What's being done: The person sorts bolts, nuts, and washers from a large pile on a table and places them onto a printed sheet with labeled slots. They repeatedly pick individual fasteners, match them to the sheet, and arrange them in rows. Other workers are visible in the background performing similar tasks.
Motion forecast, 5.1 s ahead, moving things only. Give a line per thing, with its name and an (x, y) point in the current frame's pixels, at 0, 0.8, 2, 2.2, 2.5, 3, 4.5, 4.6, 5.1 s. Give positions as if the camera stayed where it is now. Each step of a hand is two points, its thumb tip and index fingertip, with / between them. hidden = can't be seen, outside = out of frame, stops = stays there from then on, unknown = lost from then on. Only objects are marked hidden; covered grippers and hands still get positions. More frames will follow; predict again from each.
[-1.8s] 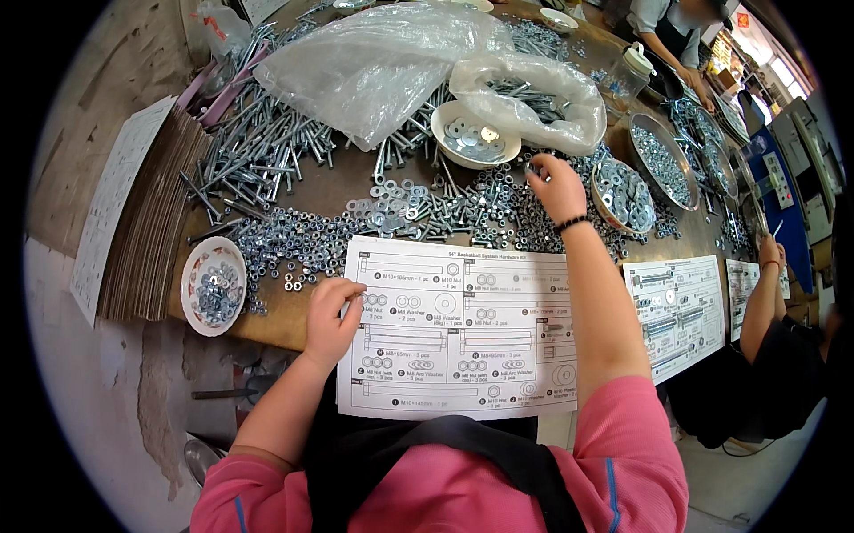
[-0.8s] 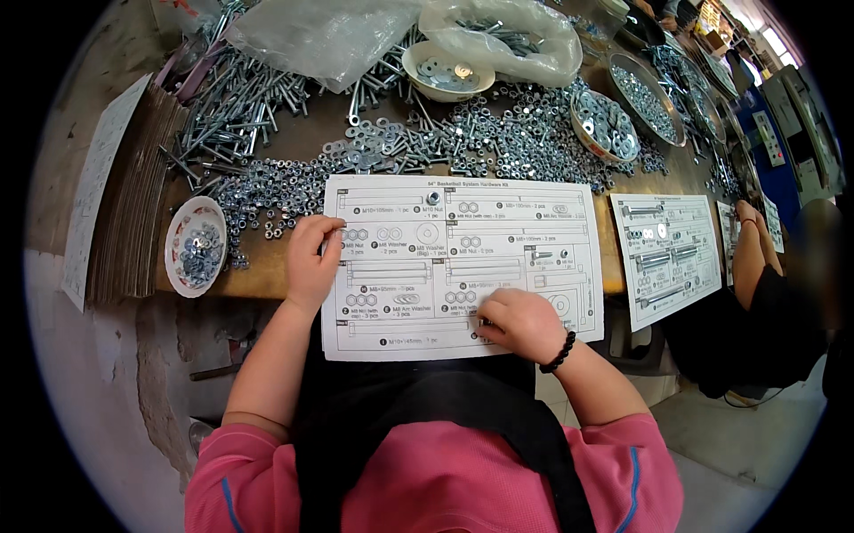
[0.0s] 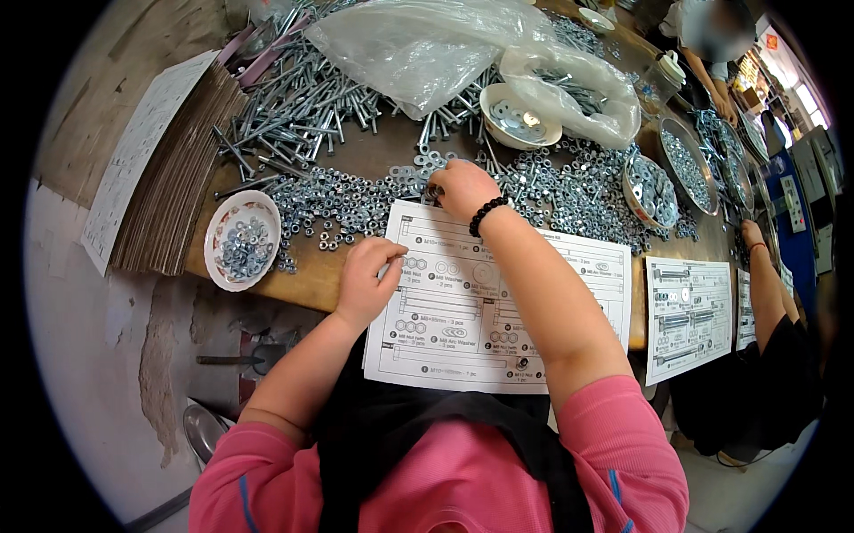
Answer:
medium flat washer: (435, 191) (475, 195) hidden hidden hidden hidden (557, 359) stops
long steel bolt: hidden (304, 166) (369, 210) (428, 290) (433, 345) (441, 362) (454, 355) stops
left hand: (397, 262)/(401, 253) (298, 175)/(303, 163) (326, 213)/(322, 198) (385, 298)/(375, 288) (399, 351)/(402, 328) (394, 370)/(398, 352) (410, 302)/(418, 270) stops
right hand: (442, 190)/(436, 187) (481, 202)/(478, 191) (518, 373)/(522, 352) (512, 353)/(519, 316) (486, 357)/(489, 346) (493, 367)/(494, 357) (585, 153)/(573, 146) (591, 148)/(570, 128) (568, 136)/(560, 130)

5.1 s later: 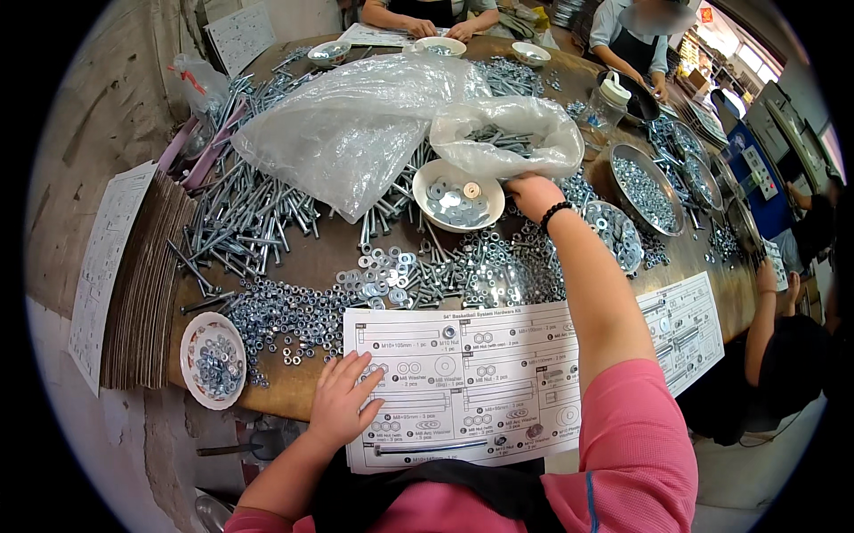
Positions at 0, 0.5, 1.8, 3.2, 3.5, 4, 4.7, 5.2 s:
thick medium steel bolt: hidden hidden (378, 333) (393, 330) (393, 330) (396, 334) (395, 341) (395, 341)
left hand: (379, 402)/(380, 374) (377, 399)/(379, 370) (364, 340)/(361, 322) (259, 448)/(253, 429) (340, 376)/(333, 353) (364, 343)/(360, 319) (259, 365)/(248, 345) (254, 376)/(243, 355)
right hand: (516, 194)/(507, 188) (516, 214)/(511, 205) (407, 330)/(409, 321) (492, 374)/(490, 364) (441, 328)/(438, 322) (446, 311)/(447, 303) (467, 235)/(470, 221) (473, 211)/(469, 207)

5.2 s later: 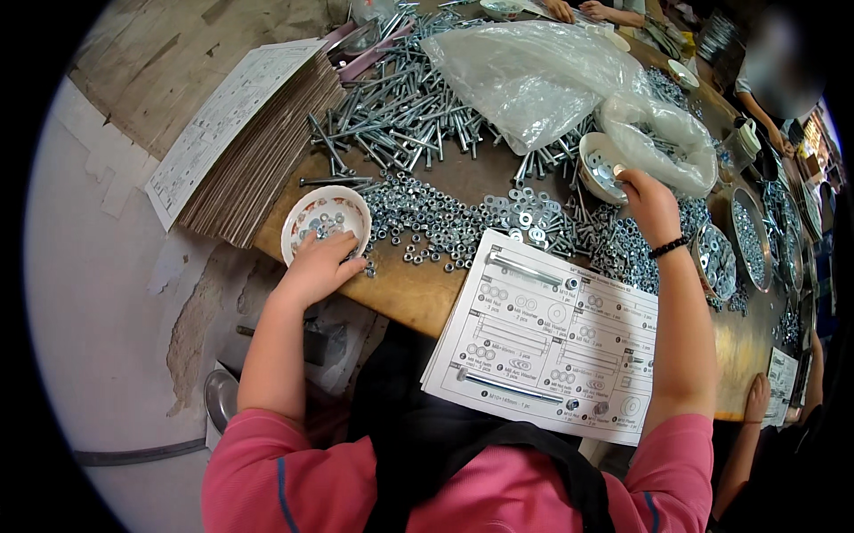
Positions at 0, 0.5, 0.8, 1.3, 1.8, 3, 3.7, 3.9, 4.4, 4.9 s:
large flat washer: (621, 173) (563, 311) (556, 314) (555, 314) (552, 313) hidden hidden (556, 313) stops
pair of small hex nuts: hidden hidden hidden hidden hidden hidden (452, 271) (547, 285) (586, 326) (588, 331)
three small hex nuts: hidden hidden hidden hidden hidden (410, 275) (410, 265) (416, 270) (430, 272) (495, 291)
left hand: (359, 264)/(353, 241) (341, 274)/(342, 261) (334, 271)/(337, 261) (390, 250)/(390, 244) (515, 309)/(528, 301) (413, 281)/(413, 271) (419, 268)/(414, 260) (418, 276)/(416, 260) (426, 277)/(428, 265) (486, 296)/(494, 284)
right hand: (623, 187)/(619, 182) (567, 313)/(565, 308) (567, 330)/(558, 318) (573, 333)/(560, 310) (563, 327)/(554, 310) (446, 267)/(446, 264) (463, 277)/(458, 269) (545, 295)/(544, 283) (587, 334)/(588, 320) (590, 344)/(593, 330)

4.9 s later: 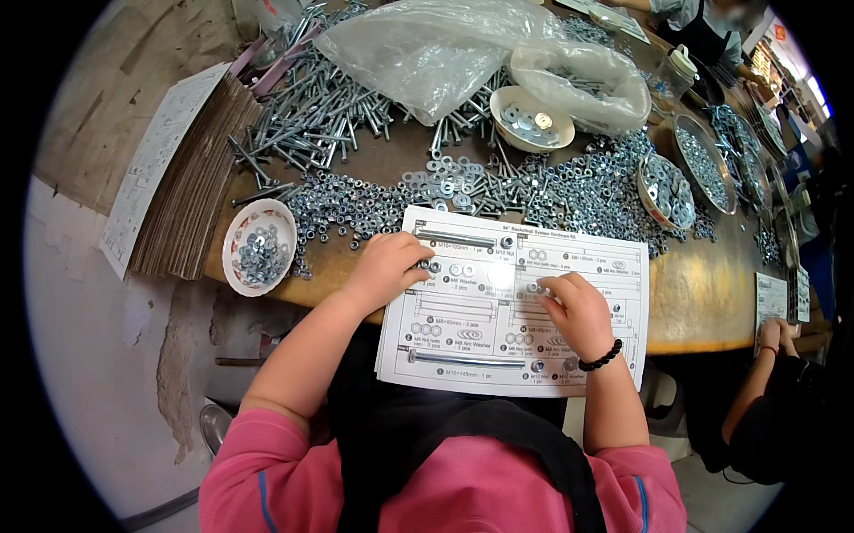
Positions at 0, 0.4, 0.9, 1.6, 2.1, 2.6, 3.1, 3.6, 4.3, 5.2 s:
bunch of three steel bolts: hidden hidden (317, 139) (305, 136) (320, 113) (476, 262) (473, 308) (453, 316) (455, 306) (455, 306)
left hand: (425, 273)/(430, 259) (409, 265)/(412, 245) (311, 151)/(316, 140) (344, 156)/(330, 146) (340, 113)/(342, 118) (451, 274)/(462, 259) (448, 318)/(450, 306) (423, 317)/(423, 297) (433, 319)/(437, 296) (358, 135)/(374, 122)
right hand: (543, 300)/(543, 286) (555, 301)/(559, 297) (554, 282)/(555, 278) (491, 275)/(494, 268) (474, 277)/(473, 267) (505, 266)/(495, 259) (483, 302)/(490, 296) (499, 320)/(508, 304) (487, 323)/(488, 297) (499, 320)/(497, 298)

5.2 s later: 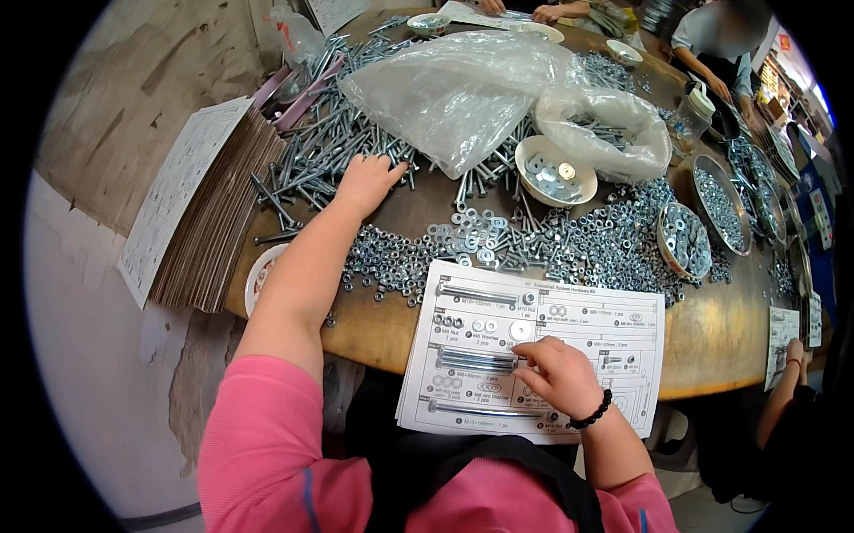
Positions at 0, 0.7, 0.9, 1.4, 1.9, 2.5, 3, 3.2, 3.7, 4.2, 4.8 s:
bunch of three steel bolts: hidden (373, 177) (405, 179) (547, 323) (580, 363) (563, 376) (567, 366) (564, 371) (569, 368) (560, 367) (560, 364)
left hand: (384, 179)/(399, 166) (372, 161)/(370, 159) (385, 185)/(385, 171) (509, 330)/(516, 318) (529, 361)/(535, 350) (531, 381)/(525, 370) (532, 378)/(530, 366) (531, 380)/(530, 368) (538, 377)/(548, 356) (433, 353)/(429, 322) (444, 292)/(448, 272)
right hand: (518, 373)/(518, 352) (517, 365)/(517, 345) (511, 353)/(512, 330) (552, 330)/(546, 317) (643, 358)/(640, 358) (591, 377)/(596, 371) (592, 368)/(595, 362) (590, 370)/(593, 363) (598, 369)/(598, 360) (656, 413)/(665, 398) (647, 407)/(649, 398)

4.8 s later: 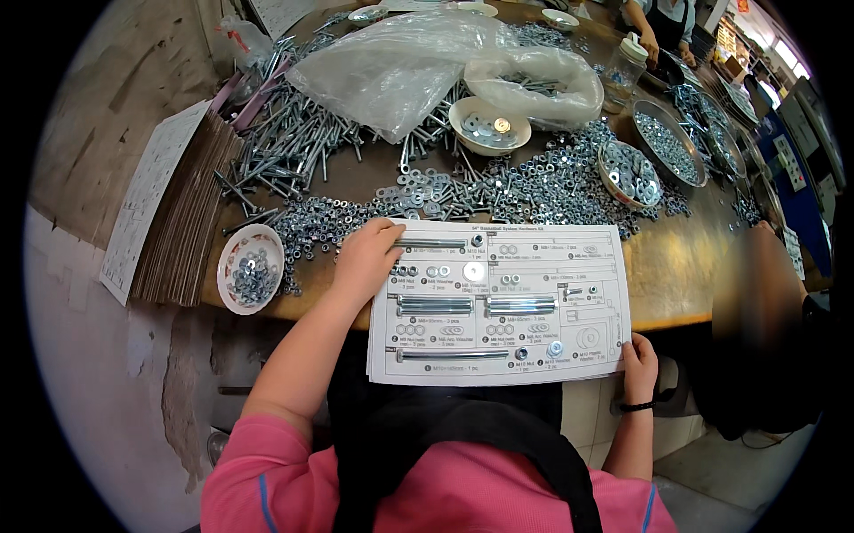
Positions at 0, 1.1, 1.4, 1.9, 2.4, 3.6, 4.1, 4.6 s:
printed hardware sheet: (500, 302) (599, 315) (634, 319) (676, 308) (689, 297) stops
large hex nut: (478, 240) (594, 256) (636, 259) (676, 257) (684, 249) stops
large hex nut: (520, 353) (630, 355) (662, 350) (699, 337) hidden hidden hidden hidden
medium flat washer: (555, 348) (650, 350) (678, 345) hidden hidden hidden hidden hidden
long steel bolt: (452, 356) (573, 365) (615, 360) (669, 345) (681, 333) stops
thick medium steel bolt: (430, 244) (555, 257) (604, 261) (654, 260) (663, 250) stops
large flat washer: (474, 270) (594, 285) (633, 287) (676, 282) (684, 273) stops
pair of small washers: (438, 272) (564, 286) (609, 288) (660, 282) (669, 273) stops
pair of small hex nuts: (510, 280) (619, 291) (654, 293) (692, 287) hidden hidden hidden hidden
three small hex nuts: (403, 270) (533, 287) (583, 287) (642, 283) (655, 273) stops
bunch of three steel bolts: (435, 305) (570, 319) (612, 318) (661, 309) (671, 298) stops
bunch of three steel bolts: (520, 305) (629, 315) (661, 314) (698, 306) (703, 296) stops
small steel fastener: hidden hidden hidden hidden hidden (529, 221) (548, 271) (545, 299)
left hand: (397, 250)/(398, 231) (498, 326)/(501, 300) (557, 334)/(562, 303) (503, 332)/(520, 308) (455, 248)/(458, 222) (476, 251)/(473, 236) (469, 197)/(463, 185) (466, 189)/(459, 176)
right hand: (625, 344)/(624, 336) (671, 359)/(664, 344) (651, 365)/(644, 346) (692, 351)/(683, 334) (704, 355)/(702, 350) (519, 224)/(526, 218) (543, 276)/(549, 268) (542, 309)/(552, 299)

